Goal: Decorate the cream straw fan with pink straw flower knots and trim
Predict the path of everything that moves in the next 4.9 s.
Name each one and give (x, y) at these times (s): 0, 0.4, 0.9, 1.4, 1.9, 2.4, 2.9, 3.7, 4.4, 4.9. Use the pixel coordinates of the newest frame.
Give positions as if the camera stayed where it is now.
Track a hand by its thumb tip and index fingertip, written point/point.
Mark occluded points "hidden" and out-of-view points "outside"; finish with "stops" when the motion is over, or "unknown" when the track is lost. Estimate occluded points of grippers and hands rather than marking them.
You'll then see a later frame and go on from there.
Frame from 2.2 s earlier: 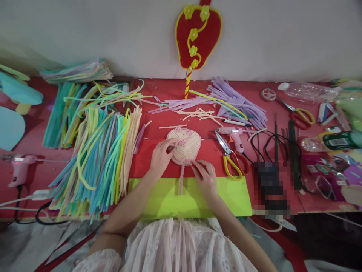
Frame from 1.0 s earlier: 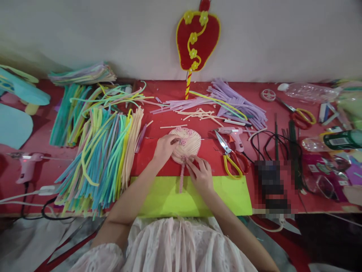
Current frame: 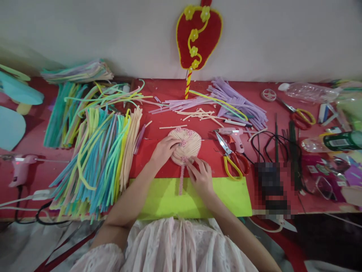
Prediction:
pink trim strand with flower knot: hidden (179, 165) (181, 165) (178, 160) (174, 156) (171, 151) (174, 155) (174, 153) (175, 153) (176, 151)
left hand: (177, 145)/(182, 142) (178, 144)/(181, 141) (174, 144)/(177, 140) (169, 143)/(172, 139) (184, 138)/(188, 136) (172, 146)/(173, 143) (177, 157)/(175, 154) (170, 151)/(173, 150) (172, 149)/(174, 148) (173, 149)/(175, 148)
right hand: (191, 170)/(185, 161) (194, 172)/(189, 164) (185, 171)/(184, 165) (185, 171)/(184, 165) (191, 168)/(188, 166) (199, 163)/(196, 161) (197, 164)/(194, 162) (183, 162)/(184, 156) (179, 160)/(180, 156) (179, 157)/(178, 153)

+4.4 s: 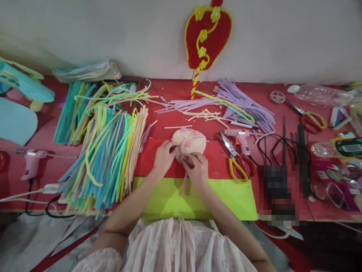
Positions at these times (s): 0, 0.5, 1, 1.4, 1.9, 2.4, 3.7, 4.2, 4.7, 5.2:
left hand: (177, 149)/(179, 148) (177, 149)/(179, 148) (179, 149)/(179, 148) (179, 150)/(178, 147) (179, 146)/(179, 144) (179, 146)/(180, 148) (180, 146)/(180, 147) (179, 147)/(181, 144) (181, 146)/(185, 144) (180, 147)/(182, 145)
right hand: (184, 160)/(185, 156) (184, 157)/(183, 153) (183, 157)/(182, 153) (186, 166)/(183, 156) (186, 166)/(183, 156) (185, 159)/(184, 155) (184, 161)/(184, 157) (184, 159)/(183, 154) (184, 159)/(184, 155) (193, 173)/(189, 165)

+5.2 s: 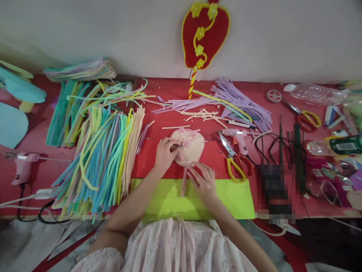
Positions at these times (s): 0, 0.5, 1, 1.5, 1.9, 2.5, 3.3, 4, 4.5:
cream straw fan with pink handle: (187, 147) (188, 148) (187, 149) (187, 149) (187, 150) (187, 150) (189, 149) (186, 155) (186, 160)
left hand: (178, 148)/(180, 145) (178, 148)/(180, 146) (177, 148)/(180, 146) (177, 148)/(180, 146) (173, 144)/(176, 141) (176, 143)/(173, 138) (178, 140)/(174, 136) (175, 149)/(173, 138) (175, 158)/(180, 155)
right hand: (191, 174)/(187, 166) (181, 181)/(177, 167) (182, 181)/(178, 167) (180, 181)/(177, 167) (184, 180)/(180, 167) (209, 170)/(204, 158) (209, 168)/(205, 158) (206, 164)/(202, 159) (184, 168)/(188, 162)

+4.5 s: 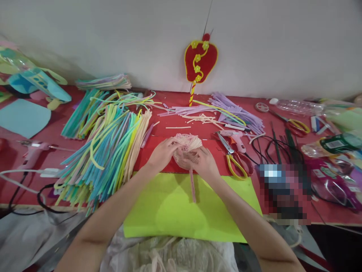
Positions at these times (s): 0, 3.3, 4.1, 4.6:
cream straw fan with pink handle: (187, 152) (189, 116) (188, 108) (189, 108)
large scissors with yellow and red handles: (232, 155) (212, 139) (205, 143) (204, 142)
left hand: (177, 150)/(182, 147) (182, 108)/(177, 116) stops
right hand: (186, 159)/(190, 155) (216, 138)/(203, 149) (209, 146)/(201, 155) (209, 145)/(203, 156)

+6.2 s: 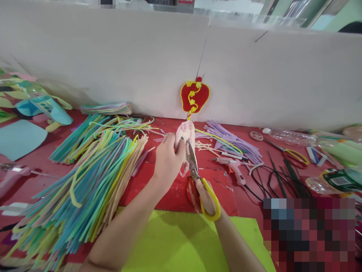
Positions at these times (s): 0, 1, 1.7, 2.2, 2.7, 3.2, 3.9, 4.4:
cream straw fan with pink handle: (186, 144) (186, 143) (182, 139) (192, 150) (204, 165) (203, 164) (197, 168) (177, 184)
pink trim strand with flower knot: (183, 170) (183, 167) (169, 164) (169, 164) (169, 164) (169, 164) (167, 176) (167, 171)
large scissors with yellow and red handles: (196, 178) (201, 180) (218, 164) (216, 171) stops
left hand: (181, 141)/(178, 150) (179, 141)/(174, 149) (169, 132)/(169, 130) (180, 140)/(180, 138) (204, 161)/(197, 146) (191, 149)/(190, 149) (158, 177)/(159, 175) (159, 172)/(163, 169)
right hand: (195, 179)/(194, 201) (204, 181)/(197, 200) (219, 172)/(223, 168) (221, 168)/(220, 167) (210, 167)/(209, 165) (217, 166)/(215, 163) (210, 172)/(208, 168) (196, 176)/(195, 172)

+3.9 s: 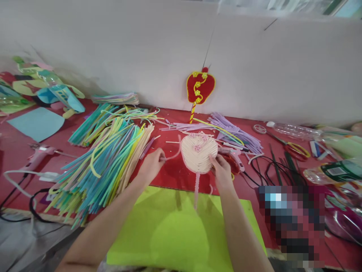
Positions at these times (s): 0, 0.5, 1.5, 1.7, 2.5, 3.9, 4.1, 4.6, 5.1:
cream straw fan with pink handle: (199, 153) (181, 164) (182, 164) stops
pink trim strand with flower knot: (173, 155) (174, 145) (223, 159) (216, 171) (224, 167) (207, 151) stops
left hand: (163, 160)/(164, 158) (165, 153)/(168, 151) (173, 162)/(167, 148) (174, 164)/(169, 151) (174, 164)/(170, 151) (172, 162)/(172, 150) (171, 162)/(172, 150) (170, 159)/(169, 149) (169, 160)/(172, 150)
right hand: (210, 156)/(209, 154) (197, 159)/(197, 157) (215, 167)/(214, 171) (215, 176)/(214, 178) (220, 177)/(221, 179) (207, 159)/(209, 165) (206, 158)/(208, 163) (207, 157)/(209, 162) (205, 159)/(206, 164)

